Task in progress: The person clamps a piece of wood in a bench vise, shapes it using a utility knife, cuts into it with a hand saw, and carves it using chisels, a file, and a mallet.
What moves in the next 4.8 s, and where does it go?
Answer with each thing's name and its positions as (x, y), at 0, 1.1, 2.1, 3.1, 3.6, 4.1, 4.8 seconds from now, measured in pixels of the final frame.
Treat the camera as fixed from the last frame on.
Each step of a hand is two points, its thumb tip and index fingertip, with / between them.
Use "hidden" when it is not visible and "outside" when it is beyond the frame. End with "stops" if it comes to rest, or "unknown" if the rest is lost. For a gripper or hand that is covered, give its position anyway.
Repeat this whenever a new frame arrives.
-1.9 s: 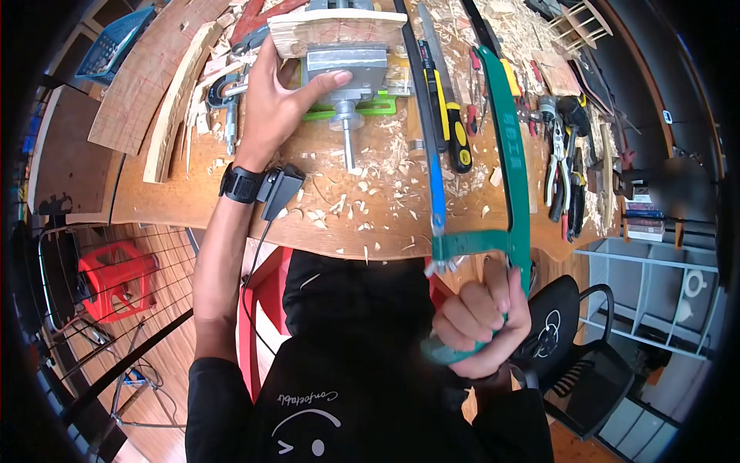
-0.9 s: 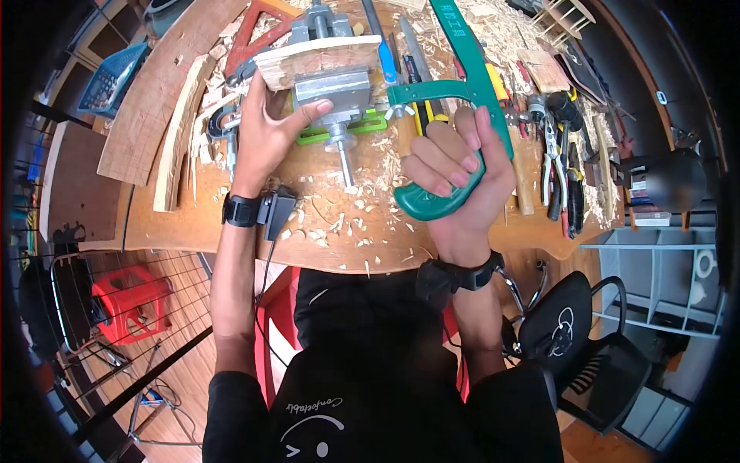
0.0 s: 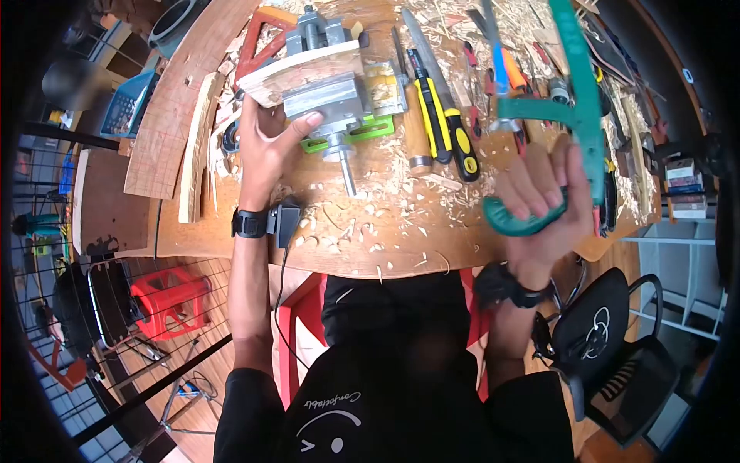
green hacksaw: (576, 52) (540, 58) (514, 23) (488, 26) stops
wide chisel with orange handle: (501, 49) (501, 49) (501, 49) (492, 36) (491, 42) (491, 52) (463, 87)
metal bench vise with green base: (325, 104) (341, 98) (333, 109) stops
short curved wooden workpiece: (301, 72) (338, 54) (327, 72) stops
left hand: (320, 118)/(284, 73) (352, 58)/(348, 47) (345, 67)/(337, 64) (341, 77)/(336, 59) (325, 86)/(330, 59) (336, 89)/(337, 56) (352, 97)/(335, 60)
right hand: (583, 149)/(573, 183) (562, 120)/(564, 114) (525, 63)/(550, 66) (489, 48)/(511, 45) (487, 53)/(505, 55) (498, 72)/(507, 64) (490, 114)/(486, 73)

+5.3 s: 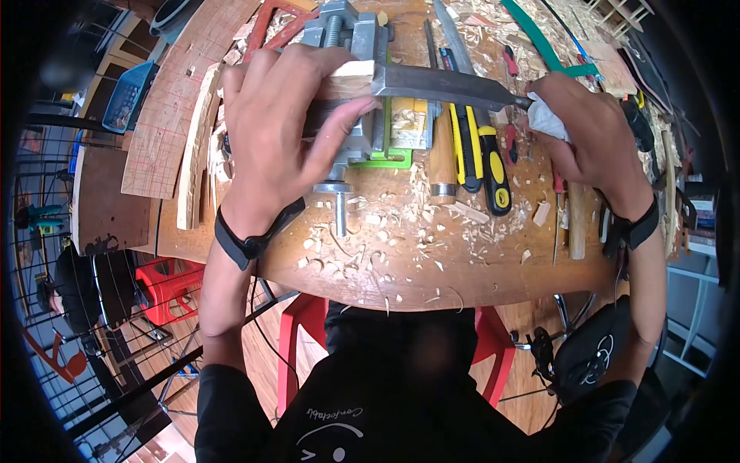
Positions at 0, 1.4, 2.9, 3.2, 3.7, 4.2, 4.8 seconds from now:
wide chisel with orange handle: (509, 98) (501, 103) (479, 107) (487, 99) (523, 86) (509, 95) (507, 87)
left hand: (369, 106)/(349, 64) (339, 98)/(302, 75) (353, 99)/(299, 85) (353, 98)/(294, 84) (349, 100)/(292, 84) (353, 101)/(292, 83) (355, 104)/(285, 90)
right hand: (533, 134)/(533, 92) (512, 136)/(500, 114) (473, 131)/(480, 108) (491, 122)/(501, 106) (527, 123)/(526, 122) (517, 93)/(537, 130) (509, 81)/(545, 126)

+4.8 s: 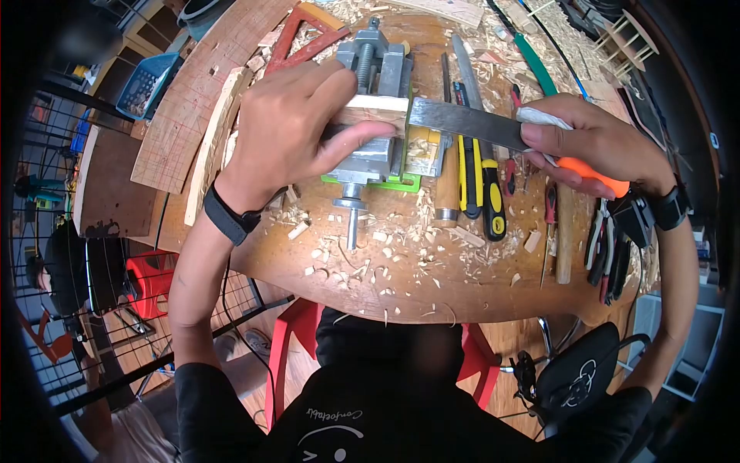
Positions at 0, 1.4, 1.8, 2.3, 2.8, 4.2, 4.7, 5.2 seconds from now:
wide chisel with orange handle: (516, 134) (512, 131) (507, 125) (506, 125) (513, 127) (500, 139) (507, 126) (507, 121)
left hand: (384, 132)/(325, 110) (405, 146)/(331, 112) (403, 134)/(337, 109) (406, 138)/(341, 104) (396, 139)/(354, 98) (403, 136)/(354, 104) (401, 135)/(351, 104) (405, 131)/(345, 105)
right hand: (518, 129)/(543, 167) (515, 127)/(539, 160) (507, 118)/(544, 154) (504, 115)/(541, 153) (501, 106)/(547, 150) (489, 126)/(520, 166) (493, 105)/(532, 146) (506, 114)/(539, 155)

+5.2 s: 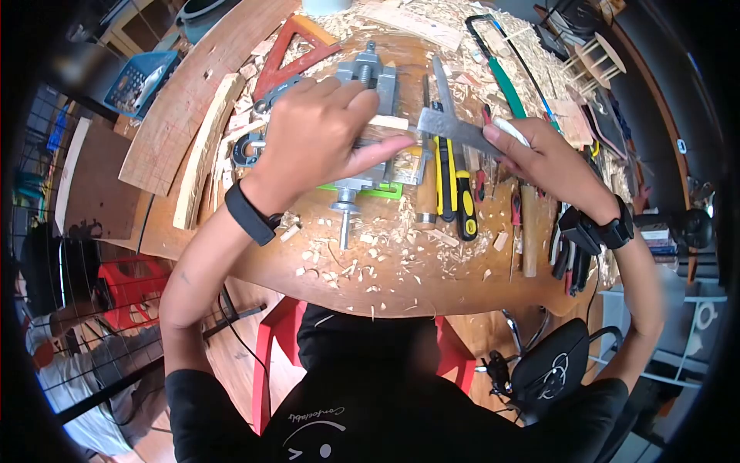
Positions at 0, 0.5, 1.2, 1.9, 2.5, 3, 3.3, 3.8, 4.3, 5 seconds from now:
green hacksaw: (506, 87) (506, 87) (512, 94) (517, 99) (512, 93) (514, 98) (518, 94) (574, 75) (536, 110) (500, 135)
wide chisel with orange handle: (482, 139) (496, 146) (487, 172) stops
metal bench vise with green base: (362, 166) (362, 166) (362, 166) (362, 166) (362, 166) (362, 166) (362, 166) (362, 166) (356, 154) (357, 147)
short curved wooden workpiece: (379, 125) (379, 125) (379, 125) (379, 125) (379, 125) (379, 125) (379, 125) (379, 125) (347, 124) (349, 118)
left hand: (402, 145)/(354, 121) (380, 137)/(388, 119) (393, 139)/(396, 117) (384, 154)/(384, 115) (387, 153)/(376, 120) (382, 151)/(375, 120) (385, 149)/(375, 123) (360, 184)/(343, 93) (346, 176)/(317, 90) (354, 167)/(318, 106)
right hand: (484, 135)/(508, 167) (507, 159)/(508, 155) (542, 155)/(539, 139) (561, 152)/(558, 139) (536, 165)/(548, 146) (535, 170)/(553, 151) (556, 172)/(563, 146) (605, 159)/(601, 185) (557, 299)/(522, 293) (522, 269)/(504, 290)

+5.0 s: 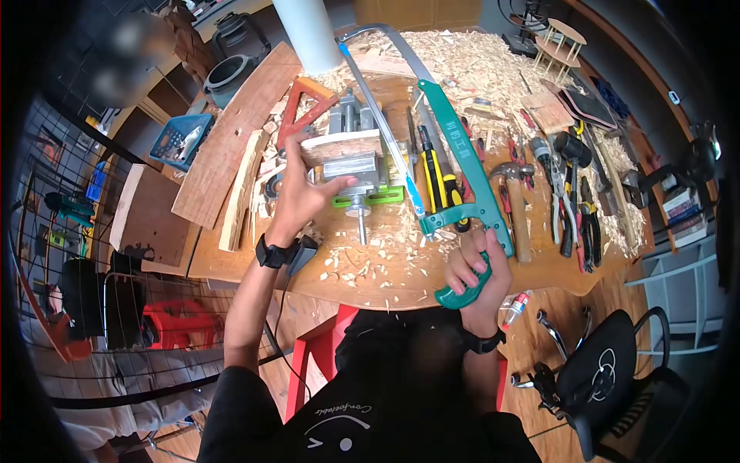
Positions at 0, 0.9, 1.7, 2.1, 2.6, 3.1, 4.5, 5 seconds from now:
green hacksaw: (452, 130) (460, 182) (468, 175) (469, 152) (398, 87) (409, 95) (408, 89) (425, 97)
metal bench vise with green base: (354, 168) (354, 165) (369, 164) (372, 162) (371, 163) (365, 159) (368, 159) (362, 157)
short curved wooden workpiece: (341, 146) (343, 143) (359, 135) (362, 134) (362, 135) (355, 136) (355, 134) (349, 134)
left hand: (350, 181)/(317, 140) (355, 177)/(313, 138) (350, 175)/(319, 129) (347, 172)/(323, 132) (350, 173)/(323, 132) (362, 165)/(321, 140) (360, 165)/(325, 134) (366, 161)/(325, 135)
right hand: (495, 229)/(483, 251) (484, 278)/(486, 312) (489, 286)/(497, 319) (497, 263)/(504, 292) (441, 137)/(454, 163) (442, 151)/(458, 181) (440, 127)/(467, 151) (452, 150)/(476, 178)

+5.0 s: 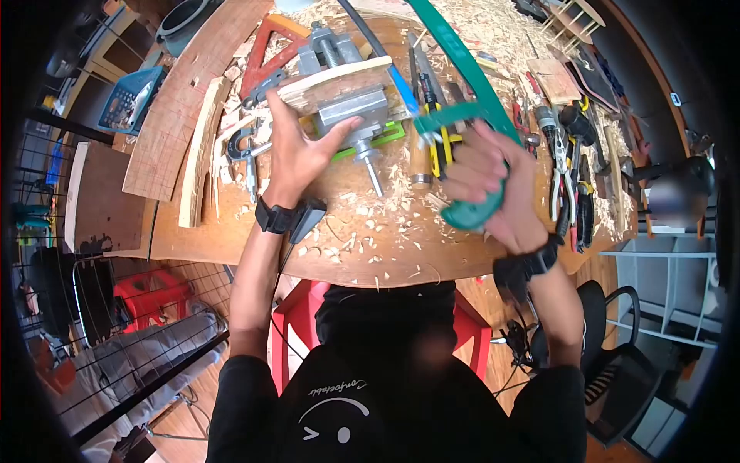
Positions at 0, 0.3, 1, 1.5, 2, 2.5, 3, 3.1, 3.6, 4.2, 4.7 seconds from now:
green hacksaw: (453, 49) (503, 148) (529, 178) (466, 66) (475, 51) (483, 65) (490, 79) (492, 83) (492, 80) (496, 56) (490, 27)
metal bench vise with green base: (349, 109) (350, 107) (357, 108) (347, 89) (347, 93) (349, 96) (355, 98) stops
short curved wooden workpiece: (333, 81) (335, 78) (352, 77) (330, 66) (329, 72) (328, 75) (349, 57) (349, 57) (349, 57) hidden hidden
left hand: (359, 118)/(306, 83) (360, 120)/(306, 91) (346, 123)/(309, 77) (348, 113)/(302, 67) (346, 112)/(330, 68) (346, 115)/(333, 69) (374, 71)/(394, 8) (373, 90)/(396, 22) (366, 117)/(397, 36) (369, 107)/(399, 34) (366, 106)/(404, 32)
right hand: (480, 120)/(504, 159) (521, 266)/(530, 300) (537, 301)/(541, 328) (496, 153)/(516, 193) (531, 146)/(541, 188) (534, 165)/(536, 203) (531, 168)/(543, 209) (534, 173)/(546, 212) (538, 166)/(556, 202) (519, 135)/(532, 173) (509, 96)/(522, 134)

